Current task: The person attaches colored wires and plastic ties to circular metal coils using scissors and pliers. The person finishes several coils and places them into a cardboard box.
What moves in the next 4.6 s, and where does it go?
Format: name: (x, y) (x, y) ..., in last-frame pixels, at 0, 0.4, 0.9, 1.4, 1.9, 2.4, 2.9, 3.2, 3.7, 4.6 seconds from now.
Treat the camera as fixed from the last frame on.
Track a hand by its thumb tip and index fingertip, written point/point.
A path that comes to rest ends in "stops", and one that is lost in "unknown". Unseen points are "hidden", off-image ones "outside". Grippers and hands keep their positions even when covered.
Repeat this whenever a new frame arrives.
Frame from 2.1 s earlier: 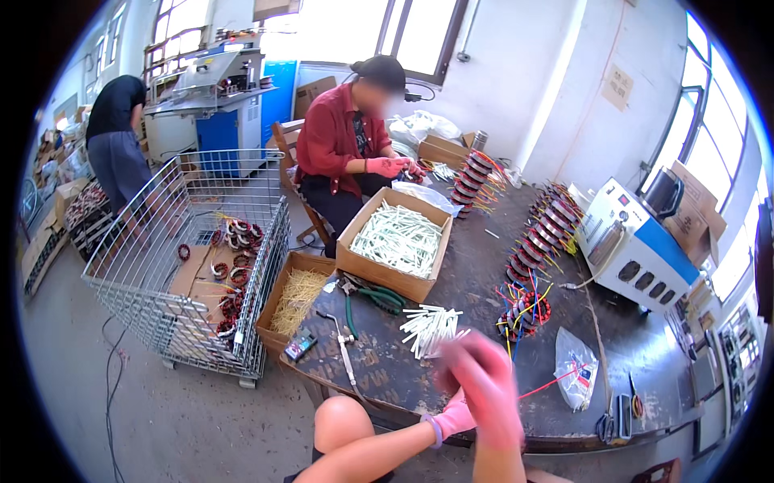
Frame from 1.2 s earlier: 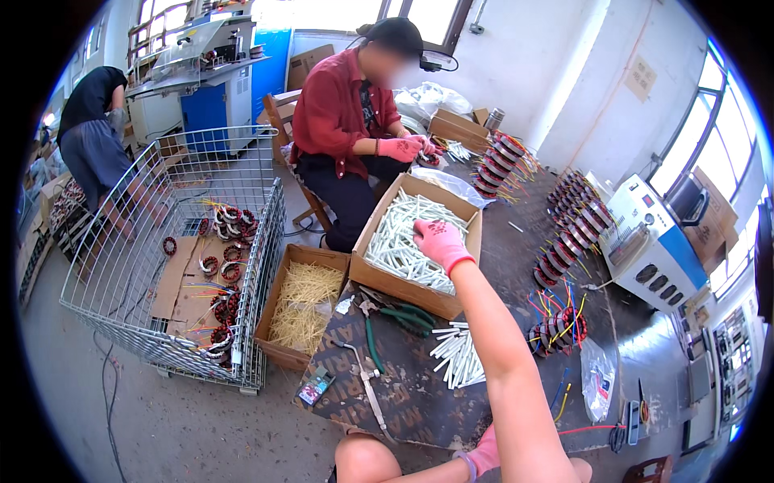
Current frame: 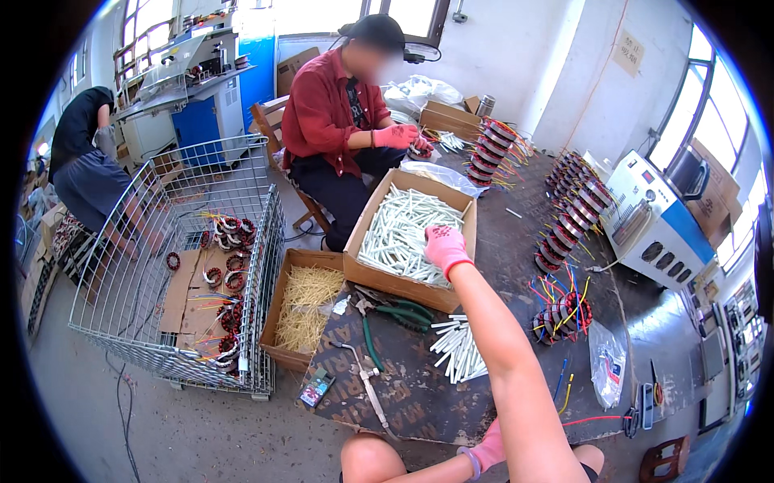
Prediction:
ring coil with red, blue and yellow wires: hidden hidden (519, 421) (514, 415) (530, 424) (533, 424) (532, 426) (533, 426) (532, 425) (545, 432)
white insulating sleeve: hidden hidden (578, 228) (565, 399) (649, 388) (652, 374) (640, 372) (618, 380) (555, 390) (551, 415)
white insulating sleeve: hidden hidden (584, 246) (644, 363) (654, 396) (658, 378) (645, 375) (622, 384) (615, 407) (547, 421)
white insulating sleeve: hidden hidden (585, 270) (642, 373) (653, 405) (660, 389) (646, 387) (624, 390) (624, 408) (546, 423)
left hand: (534, 432)/(540, 413) (522, 448)/(527, 434) (530, 422)/(529, 414) (519, 416)/(516, 408) (539, 418)/(546, 413) (539, 418)/(550, 413) (548, 415)/(551, 409) (550, 416)/(557, 408) (546, 414)/(549, 410) (565, 409)/(571, 406)
right hand: (429, 242)/(427, 237) (387, 243)/(388, 239) (556, 299)/(566, 271) (562, 401)/(561, 396) (655, 386)/(639, 385) (647, 377)/(641, 375) (635, 376)/(633, 375) (611, 387)/(613, 384) (621, 392)/(602, 383) (538, 422)/(541, 408)

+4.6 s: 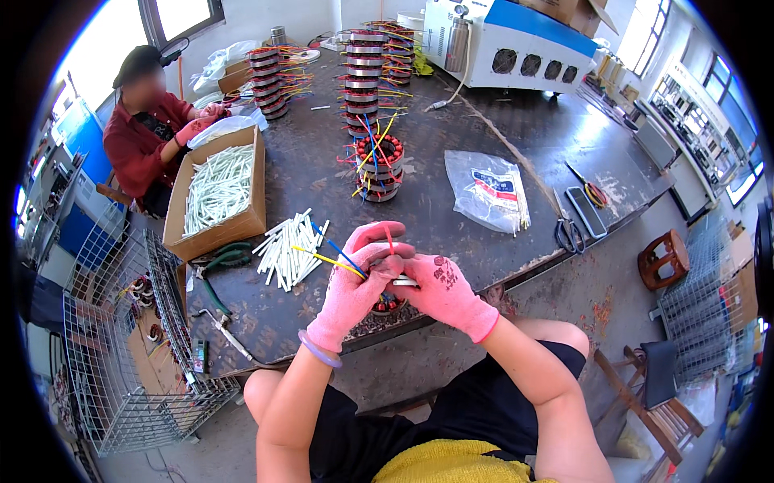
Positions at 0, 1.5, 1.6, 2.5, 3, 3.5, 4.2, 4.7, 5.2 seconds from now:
white insulating sleeve: (394, 273) (392, 284) (394, 284) (393, 291) (392, 291) hidden hidden hidden hidden
white insulating sleeve: (405, 281) (455, 287) (453, 291) (406, 168) (377, 195) (388, 242) (404, 274) stops
white insulating sleeve: (405, 284) (448, 296) (434, 299) (445, 171) (406, 202) (404, 268) (415, 286) (415, 299) (473, 287)
left hand: (393, 261)/(406, 253) (379, 283)/(377, 246) (380, 285)/(384, 265) (391, 273)/(401, 257) (393, 275)/(400, 259) (368, 252)/(377, 239) (398, 253)/(409, 248) (397, 259)/(407, 249) (383, 255)/(392, 245)
right hand: (391, 287)/(390, 270) (443, 259)/(413, 277) (447, 261)/(416, 282) (399, 164)/(390, 169) (365, 210)/(381, 203) (386, 273)/(399, 259) (410, 288)/(412, 279) (406, 302)/(409, 291) (455, 270)/(440, 292)

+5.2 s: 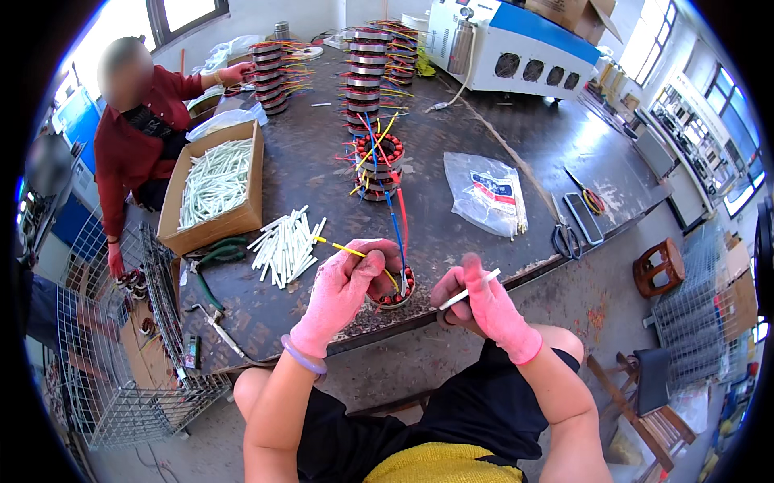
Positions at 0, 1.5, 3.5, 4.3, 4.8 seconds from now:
ring coil with red, blue and yellow wires: (392, 286) (401, 286) (369, 288) (376, 285) (386, 289)
white insulating sleeve: (404, 278) hidden (367, 291) (385, 282) hidden
white insulating sleeve: (469, 290) hidden hidden (348, 285) hidden
left hand: (379, 255)/(389, 245) (392, 274)/(405, 256) (368, 289)/(366, 272) (366, 288)/(362, 263) (384, 266)/(393, 268)
right hand: (452, 272)/(436, 293) (387, 291)/(398, 285) (391, 309)/(391, 282) (406, 295)/(404, 270) (396, 290)/(398, 280)

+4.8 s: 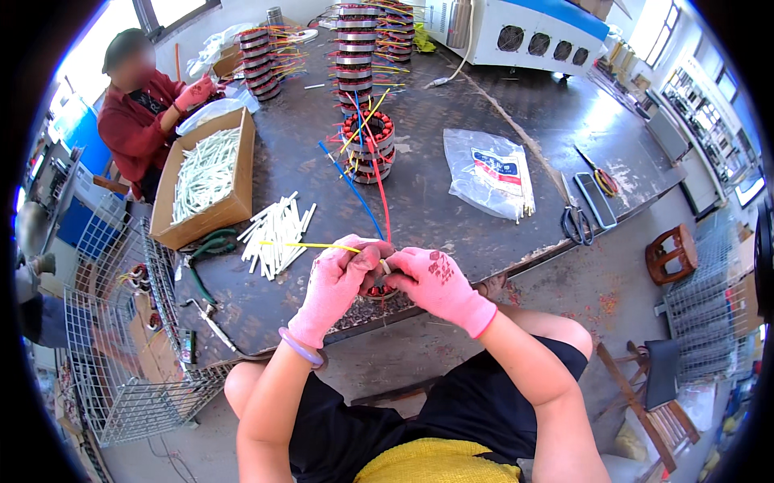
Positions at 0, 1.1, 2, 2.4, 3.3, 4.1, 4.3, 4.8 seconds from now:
left hand: (373, 255)/(384, 257) (383, 259)/(394, 256) (384, 253)/(387, 240) (382, 257)/(379, 243) (331, 253)/(327, 229) (285, 242)/(283, 231) (289, 240)/(284, 236) (314, 219)/(303, 211)
right hand: (389, 280)/(391, 268) (388, 283)/(398, 275) (393, 278)/(395, 262) (405, 269)/(400, 254) (431, 293)/(427, 279) (377, 362)/(370, 350) (372, 368)/(362, 355) (383, 369)/(373, 357)

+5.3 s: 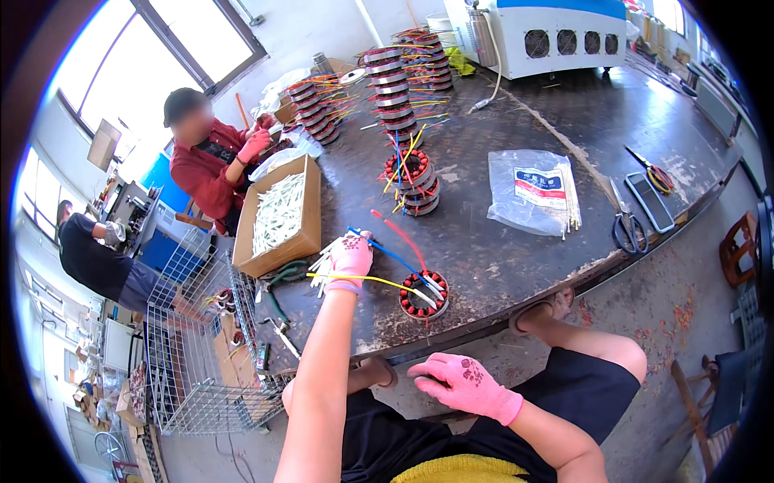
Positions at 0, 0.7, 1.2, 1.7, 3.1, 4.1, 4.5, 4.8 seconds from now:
white insulating sleeve: (434, 285) (434, 285) (434, 285) (433, 286) (432, 283) (419, 291) stops
white insulating sleeve: (431, 290) (431, 290) (431, 290) (432, 287) (429, 282) (412, 299) stops
white insulating sleeve: (424, 298) (424, 298) (424, 298) (427, 296) (422, 292) (403, 299) stops
short white insulating sleeve: hidden hidden (423, 355) (436, 357) (413, 315) (382, 319) (383, 318) (392, 284)
left hand: (369, 246)/(366, 237) (342, 257)/(345, 251) (416, 359)/(418, 353) (410, 311)/(423, 297) (422, 313)/(391, 274) (402, 320)/(397, 264) (389, 328)/(391, 280) (395, 301)/(394, 278)
right hand: (421, 385)/(415, 375) (411, 349)/(411, 330) (419, 377)/(415, 376) (437, 370)/(437, 369) (438, 317)/(431, 272) (428, 319)/(427, 281) stops

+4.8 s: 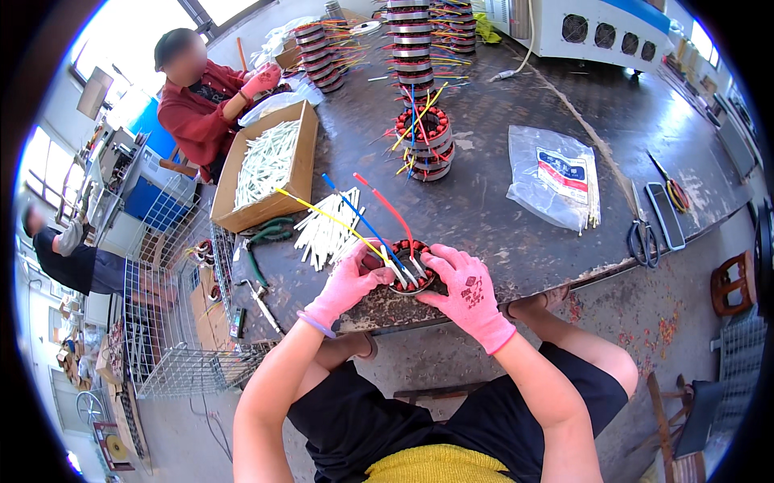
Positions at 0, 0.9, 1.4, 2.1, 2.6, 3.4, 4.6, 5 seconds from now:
ring coil with red, blue and yellow wires: (409, 267) (411, 268) (414, 271) (424, 270) (420, 271) (416, 269) (420, 281) (420, 277)
white insulating sleeve: (418, 266) (428, 275) (445, 276) (450, 297) (444, 284) (437, 285) (440, 305) (428, 289)
white insulating sleeve: (409, 275) (426, 278) (444, 272) (445, 288) (442, 283) (437, 284) (434, 296) (425, 287)
white insulating sleeve: (398, 274) (410, 272) (429, 270) (429, 275) (428, 274) (422, 271) (422, 290) (419, 286)
short white insulating sleeve: (385, 255) (398, 269) hidden hidden hidden hidden hidden hidden
left hand: (386, 275)/(386, 248) (395, 270)/(386, 254) (412, 303)/(400, 245) (433, 301)/(410, 240) (436, 301)/(409, 238) (415, 303)/(409, 278) (414, 315)/(410, 292) (414, 308)/(412, 286)
right hand: (422, 299)/(426, 257) (403, 260)/(392, 243) (416, 277)/(417, 268) (421, 279)/(421, 269) (415, 277)/(416, 275) (435, 277)/(429, 273) (442, 305)/(432, 288) (435, 294)/(431, 281)

